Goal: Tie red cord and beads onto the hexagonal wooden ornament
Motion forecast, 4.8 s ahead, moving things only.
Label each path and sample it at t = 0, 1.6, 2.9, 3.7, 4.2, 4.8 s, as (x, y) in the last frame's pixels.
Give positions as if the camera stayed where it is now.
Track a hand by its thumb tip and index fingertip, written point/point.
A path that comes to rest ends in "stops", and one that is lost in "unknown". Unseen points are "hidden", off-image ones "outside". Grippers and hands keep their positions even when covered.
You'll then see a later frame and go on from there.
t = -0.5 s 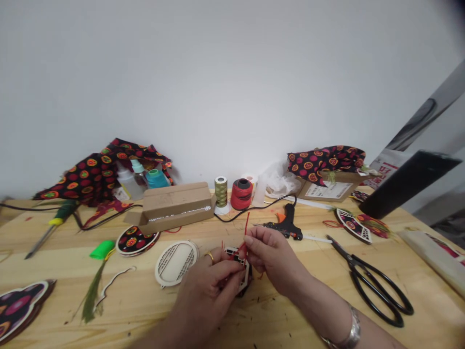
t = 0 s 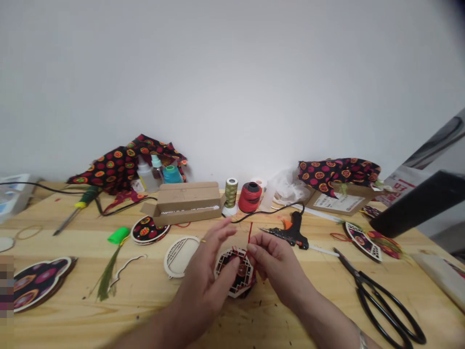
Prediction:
red cord: (248, 246) (238, 245) (244, 251) stops
left hand: (235, 258)/(238, 236) (237, 246)/(237, 247) (248, 257)/(252, 262) (244, 253)/(244, 259) (245, 253)/(249, 259) (245, 253)/(250, 253)
right hand: (246, 245)/(250, 253) (247, 247)/(247, 260) (243, 246)/(246, 256) (240, 252)/(240, 254) (245, 247)/(247, 255) (243, 246)/(244, 255)

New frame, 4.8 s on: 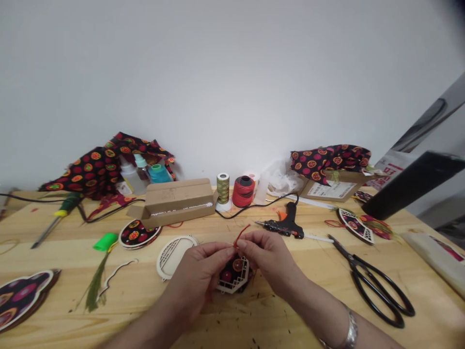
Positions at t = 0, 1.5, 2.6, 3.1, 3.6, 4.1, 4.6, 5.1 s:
left hand: (239, 249)/(243, 248) (238, 263)/(246, 262) (240, 251)/(244, 254) (238, 253)/(240, 262) (238, 256)/(238, 264) (235, 250)/(235, 256) (232, 243)/(234, 249) (232, 244)/(232, 254)
right hand: (235, 242)/(238, 251) (242, 238)/(247, 246) (236, 246)/(242, 252) (234, 249)/(244, 254) (234, 251)/(242, 255) (235, 241)/(239, 252) (234, 245)/(234, 252) (232, 248)/(237, 256)

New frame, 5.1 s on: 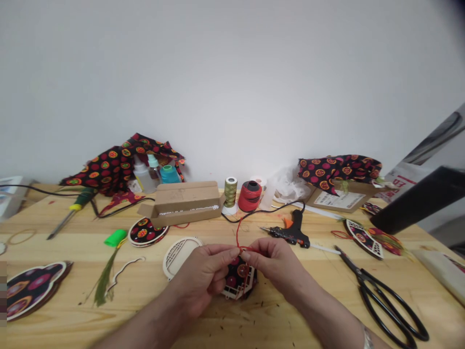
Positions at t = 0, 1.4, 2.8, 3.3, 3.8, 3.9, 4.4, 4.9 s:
left hand: (240, 248)/(240, 258) (240, 249)/(241, 256) (242, 249)/(245, 260) (245, 252)/(248, 263) (248, 254)/(251, 260) (249, 255)/(252, 261) (246, 253)/(250, 260) (246, 253)/(250, 260)
right hand: (240, 252)/(244, 261) (245, 262)/(241, 259) (244, 245)/(236, 248) (241, 249)/(244, 258) (246, 245)/(251, 257) (246, 245)/(250, 257) (244, 245)/(248, 257) (243, 250)/(249, 256)

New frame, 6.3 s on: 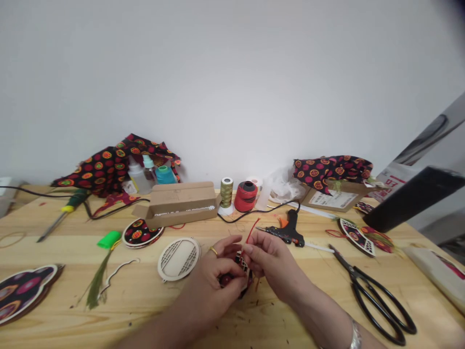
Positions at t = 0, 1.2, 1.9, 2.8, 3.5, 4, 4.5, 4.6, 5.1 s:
red cord: (243, 247) (241, 252) (241, 252) (237, 248) (236, 248) (233, 245) (228, 242) (228, 243) (234, 247)
left hand: (243, 274)/(249, 284) (238, 261)/(242, 263) (242, 260)/(245, 266) (236, 253)/(236, 259) (236, 253)/(238, 259) (234, 248)/(235, 252) (231, 244)/(233, 249) (231, 245)/(232, 251) (237, 249)/(240, 254)
right hand: (242, 244)/(250, 253) (239, 251)/(244, 259) (238, 254)/(245, 259) (241, 245)/(242, 264) (237, 254)/(241, 264) (238, 250)/(238, 261) (235, 283)/(228, 286) (233, 290)/(227, 293) (235, 248)/(236, 248)

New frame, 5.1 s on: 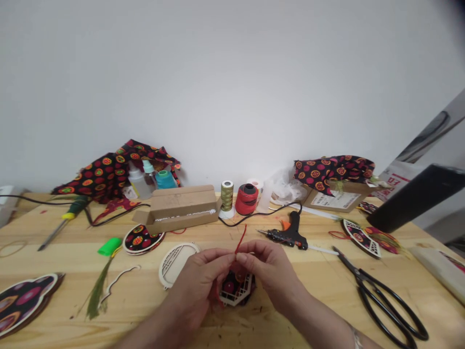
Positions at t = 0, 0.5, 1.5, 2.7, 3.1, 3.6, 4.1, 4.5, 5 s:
red cord: (236, 252) (244, 253) (243, 254) (248, 254) (244, 254) (242, 257) (241, 258) (235, 253) (231, 251)
left hand: (239, 254)/(242, 259) (244, 261)/(249, 268) (242, 258)/(243, 274) (245, 274)/(250, 283) (235, 260)/(238, 241) (242, 263)/(247, 268) (243, 266)/(246, 275) (238, 257)/(241, 262) (234, 252)/(235, 256)
right hand: (237, 253)/(238, 253) (243, 248)/(250, 261) (239, 256)/(245, 262) (249, 244)/(254, 255) (241, 254)/(249, 264) (238, 255)/(246, 262) (237, 257)/(247, 264) (242, 247)/(243, 268) (239, 262)/(239, 273)

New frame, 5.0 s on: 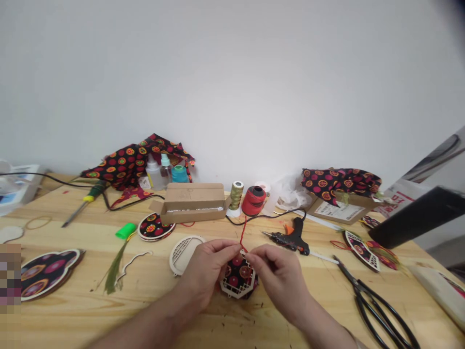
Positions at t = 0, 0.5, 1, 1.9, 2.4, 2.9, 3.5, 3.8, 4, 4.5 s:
red cord: (241, 245) (239, 245) (251, 249) (248, 247) (248, 249) (253, 247) stops
left hand: (244, 247)/(244, 250) (242, 246)/(240, 249) (254, 256)/(256, 264) (252, 252)/(252, 266) (249, 253)/(244, 272) (248, 250)/(253, 258) (247, 253)/(248, 257) (249, 252)/(251, 261) stops
right hand: (248, 257)/(246, 266) (231, 316)/(234, 312) (249, 249)/(251, 254) (249, 248)/(243, 259) (246, 251)/(248, 256) (253, 243)/(256, 254) (253, 244)/(256, 255) stops

